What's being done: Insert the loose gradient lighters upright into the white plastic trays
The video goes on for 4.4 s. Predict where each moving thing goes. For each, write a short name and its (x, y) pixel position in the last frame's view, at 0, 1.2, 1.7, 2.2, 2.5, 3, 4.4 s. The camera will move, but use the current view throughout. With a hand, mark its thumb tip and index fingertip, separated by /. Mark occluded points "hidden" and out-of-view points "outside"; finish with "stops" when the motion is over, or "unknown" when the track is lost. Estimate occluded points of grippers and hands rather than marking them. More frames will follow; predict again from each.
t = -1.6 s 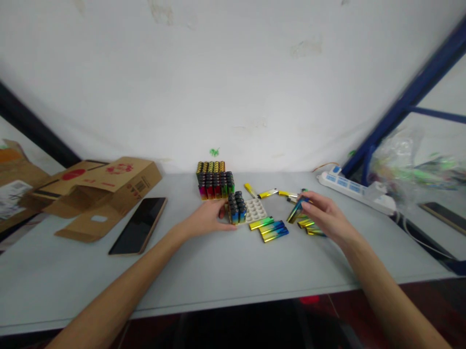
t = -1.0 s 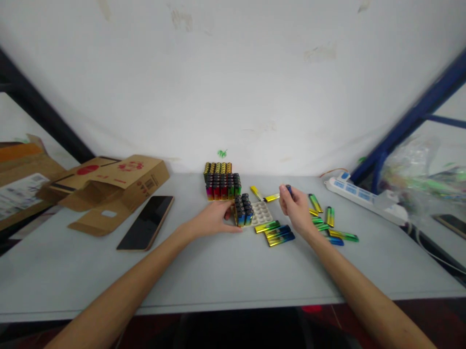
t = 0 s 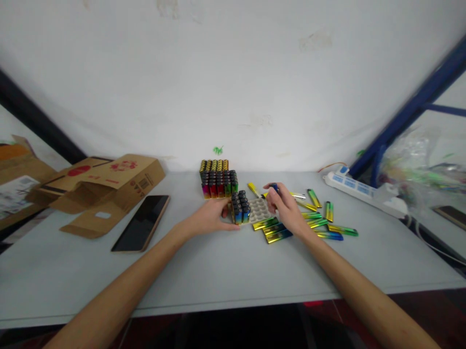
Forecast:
blue-gold gradient lighter: (274, 191) (254, 196) (251, 197) (251, 199) (252, 196) (251, 199) (248, 196)
right hand: (268, 190)/(264, 193) (252, 198)/(251, 195) (249, 198)/(247, 194) (249, 198)/(245, 194) (250, 196)/(248, 191) (250, 198)/(247, 193) (286, 242)/(286, 235)

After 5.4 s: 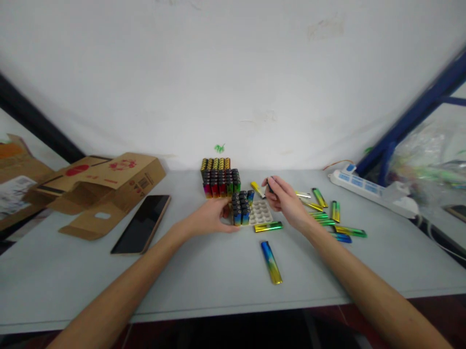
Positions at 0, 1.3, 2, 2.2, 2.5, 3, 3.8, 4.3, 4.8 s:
blue-gold gradient lighter: (269, 186) (258, 198) (254, 200) stops
blue-gold gradient lighter: (272, 263) (272, 263) (272, 263) (272, 263) (272, 263) (272, 263) (272, 260) (265, 212) (282, 202)
right hand: (266, 177)/(265, 187) (254, 199)/(258, 192) (252, 200)/(254, 195) (252, 200)/(254, 196) (251, 204)/(253, 201) (277, 226)/(279, 221) (264, 260)/(278, 252) (264, 219)/(265, 215) (278, 187)/(282, 210)

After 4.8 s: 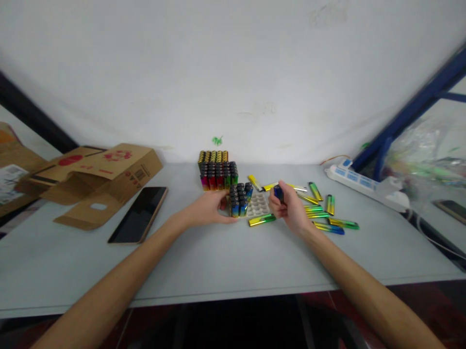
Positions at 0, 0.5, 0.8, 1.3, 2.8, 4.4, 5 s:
blue-gold gradient lighter: (279, 195) (279, 194) (273, 191) (252, 199) (250, 195) hidden hidden
blue-gold gradient lighter: (329, 228) (329, 228) (329, 228) (329, 228) (327, 226) (277, 184) (278, 189)
right hand: (276, 180)/(279, 203) (277, 180)/(278, 201) (274, 178)/(263, 187) (256, 196)/(257, 192) (322, 217)/(322, 218) (268, 181)/(270, 196) (275, 176)/(275, 196)

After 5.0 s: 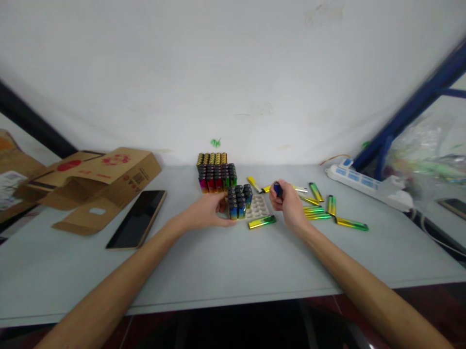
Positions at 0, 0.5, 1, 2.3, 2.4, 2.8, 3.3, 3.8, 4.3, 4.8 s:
blue-gold gradient lighter: (277, 191) (277, 190) (278, 192) (256, 199) (255, 200) (253, 203) stops
green-gold gradient lighter: (352, 224) (352, 224) (352, 224) (352, 224) (352, 224) (352, 224) (352, 224) (352, 224) (349, 221) (296, 184)
right hand: (274, 177)/(275, 197) (274, 179)/(275, 198) (273, 182)/(276, 198) (253, 195)/(259, 195) (251, 198)/(258, 197) (249, 204)/(253, 202) (244, 208)/(254, 204) (331, 205)/(328, 202) (343, 223)/(342, 221) (295, 172)/(292, 181)

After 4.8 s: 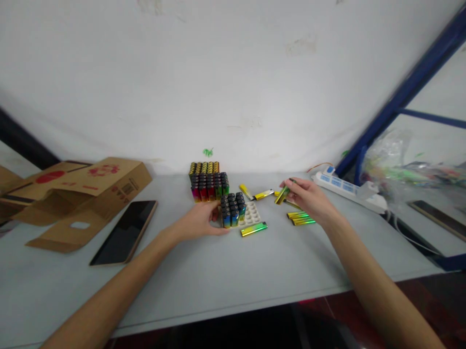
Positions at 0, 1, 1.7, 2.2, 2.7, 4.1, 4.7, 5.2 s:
green-gold gradient lighter: (282, 194) (275, 200) (273, 200) (273, 192) (252, 214) (244, 216) stops
silver-gold gradient lighter: (296, 206) (296, 206) (296, 206) (296, 206) (296, 206) (296, 206) (286, 204) (288, 209)
right hand: (283, 180)/(281, 188) (264, 197)/(272, 209) (263, 198)/(272, 211) (266, 192)/(262, 193) (251, 213)/(246, 206) (296, 200)/(302, 199) (279, 204)/(281, 205) (260, 233)/(262, 227)

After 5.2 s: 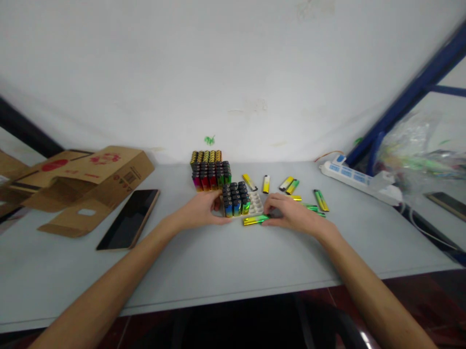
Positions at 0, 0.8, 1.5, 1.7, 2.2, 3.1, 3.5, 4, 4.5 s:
white plastic lighter tray: (242, 205) (242, 205) (242, 205) (242, 205) (242, 205) (242, 204) (242, 205) (242, 216) (244, 218)
green-gold gradient lighter: (256, 220) (269, 242) (265, 243) (264, 223) (275, 190) (274, 201) (275, 197) (265, 194) (256, 198)
left hand: (232, 220)/(223, 207) (232, 220)/(223, 207) (232, 220)/(223, 207) (232, 220)/(223, 207) (232, 220)/(223, 207) (232, 220)/(222, 207) (231, 220)/(222, 207) (228, 228)/(229, 212) (229, 230)/(230, 214)
right hand: (262, 223)/(265, 217) (260, 203)/(262, 205) (267, 250)/(263, 242) (265, 236)/(267, 230) (269, 190)/(266, 198) (269, 189)/(274, 210) (272, 181)/(273, 206) (262, 192)/(253, 186) (253, 200)/(254, 193)

